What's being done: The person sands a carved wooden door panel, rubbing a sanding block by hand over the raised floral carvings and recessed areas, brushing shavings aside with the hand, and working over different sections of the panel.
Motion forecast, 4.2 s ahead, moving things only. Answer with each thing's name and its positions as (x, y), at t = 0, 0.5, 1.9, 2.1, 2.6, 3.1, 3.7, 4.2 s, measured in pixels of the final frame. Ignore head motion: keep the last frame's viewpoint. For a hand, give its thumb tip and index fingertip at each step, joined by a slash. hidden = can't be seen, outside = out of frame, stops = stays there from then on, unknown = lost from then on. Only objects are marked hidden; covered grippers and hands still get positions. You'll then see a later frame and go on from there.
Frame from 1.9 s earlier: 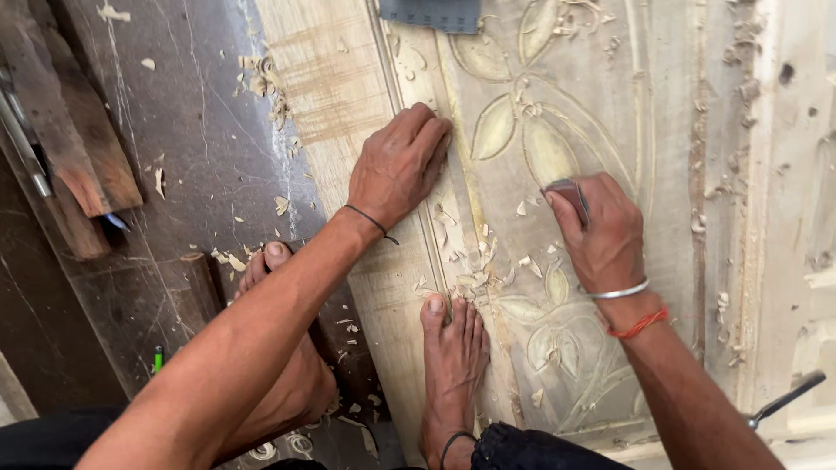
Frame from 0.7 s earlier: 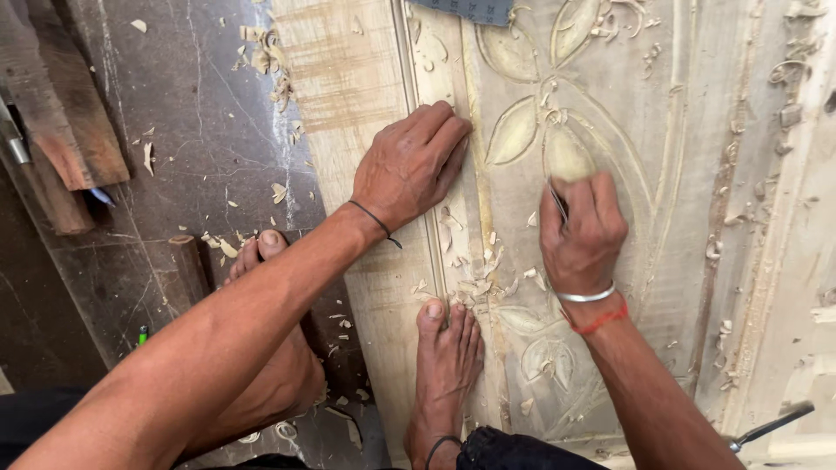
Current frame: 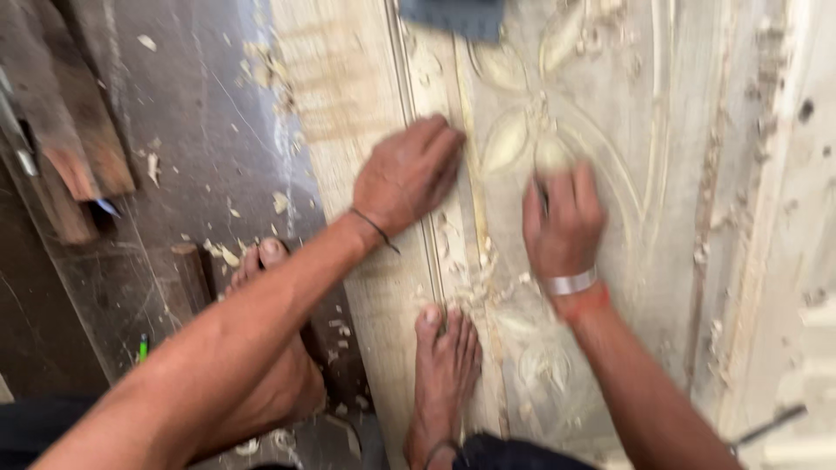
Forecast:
small folded maroon sandpaper pad: (542, 193) (602, 184) (567, 155) (596, 202) (589, 220) (587, 186) (595, 245) (599, 205)
right hand: (532, 167)/(538, 158) (600, 180)/(607, 175) (572, 164)/(570, 160) (580, 175)/(582, 169) (584, 195)/(587, 197) (588, 198)/(589, 187) (594, 218)/(597, 208) (594, 204)/(595, 192)

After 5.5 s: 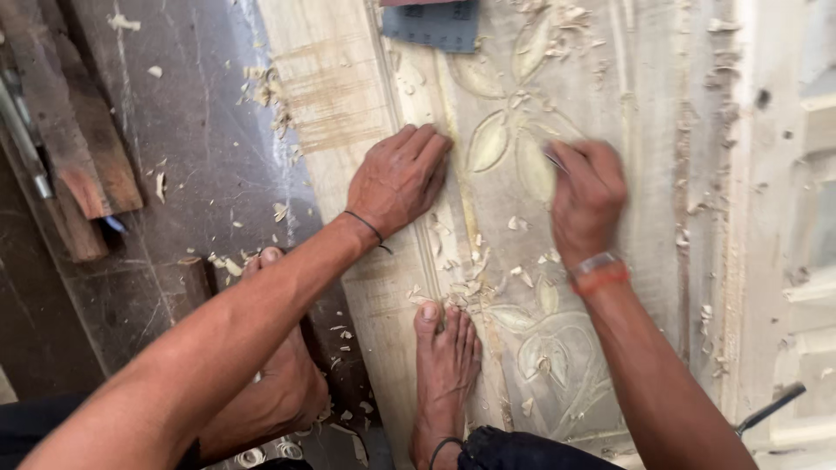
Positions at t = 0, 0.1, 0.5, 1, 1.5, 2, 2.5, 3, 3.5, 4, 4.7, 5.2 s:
small folded maroon sandpaper pad: (555, 159) (549, 158) (576, 260) (610, 304) (751, 275) (690, 244) (625, 204) (679, 131) (661, 114) (480, 120) (517, 83) (518, 116)
left hand: (444, 163)/(440, 150) (447, 159)/(441, 150) (474, 95)/(446, 76) (518, 74)/(514, 66) (494, 391)/(489, 372) (523, 369)/(516, 355) (530, 330)/(529, 325) (544, 189)/(592, 135) (481, 252)/(522, 230) (492, 121)/(487, 120) (502, 109)/(510, 85) (517, 114)/(518, 99)
right hand: (558, 167)/(556, 151) (555, 164)/(555, 148) (571, 252)/(574, 237) (597, 303)/(602, 276) (728, 252)/(767, 212) (666, 229)/(690, 196) (607, 189)/(607, 175) (673, 116)/(668, 110) (663, 92)/(654, 95) (535, 175)/(532, 136) (696, 96)/(680, 85) (698, 101)/(687, 84)

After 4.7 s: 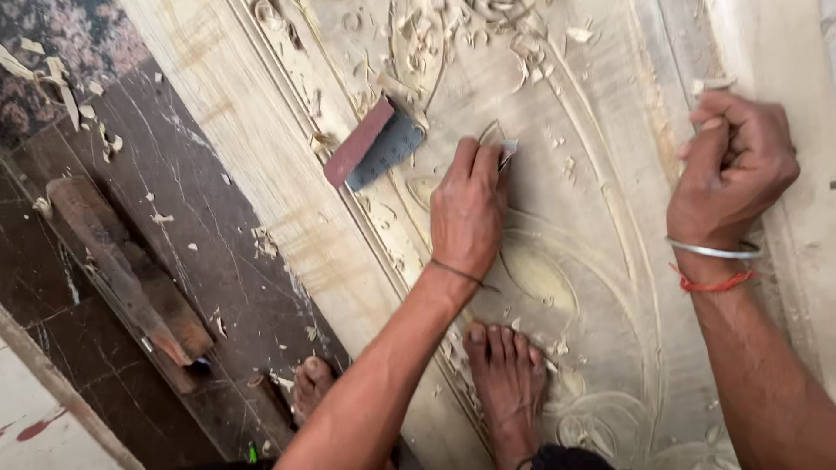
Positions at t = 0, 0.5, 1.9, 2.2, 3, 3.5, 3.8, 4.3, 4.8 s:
small folded maroon sandpaper pad: (502, 153) (511, 183) (523, 177) (521, 176) (520, 155) (528, 143) (525, 150) (519, 168) (529, 134)
left hand: (492, 181)/(493, 157) (510, 181)/(506, 166) (510, 190)/(513, 161) (520, 179)/(514, 162) (500, 167)/(510, 138) (502, 172)/(507, 160) (499, 177)/(505, 165) (506, 171)/(511, 149) (503, 169)/(507, 155)
right hand: (722, 117)/(698, 108) (726, 121)/(707, 104) (738, 115)/(710, 96) (740, 110)/(716, 95) (731, 106)/(705, 87) (731, 99)/(709, 84) stops

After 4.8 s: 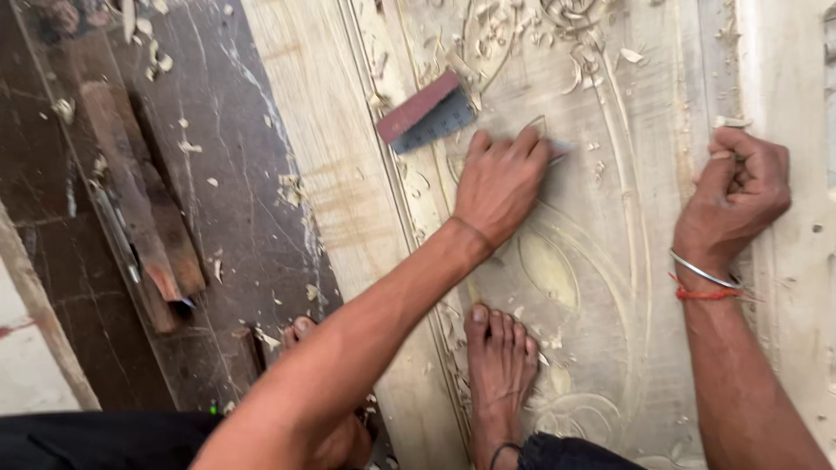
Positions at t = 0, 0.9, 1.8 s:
small folded maroon sandpaper pad: (554, 153) (536, 192) (529, 187)
left hand: (525, 179)/(530, 168) (518, 187)/(532, 166) (506, 191)/(518, 168)

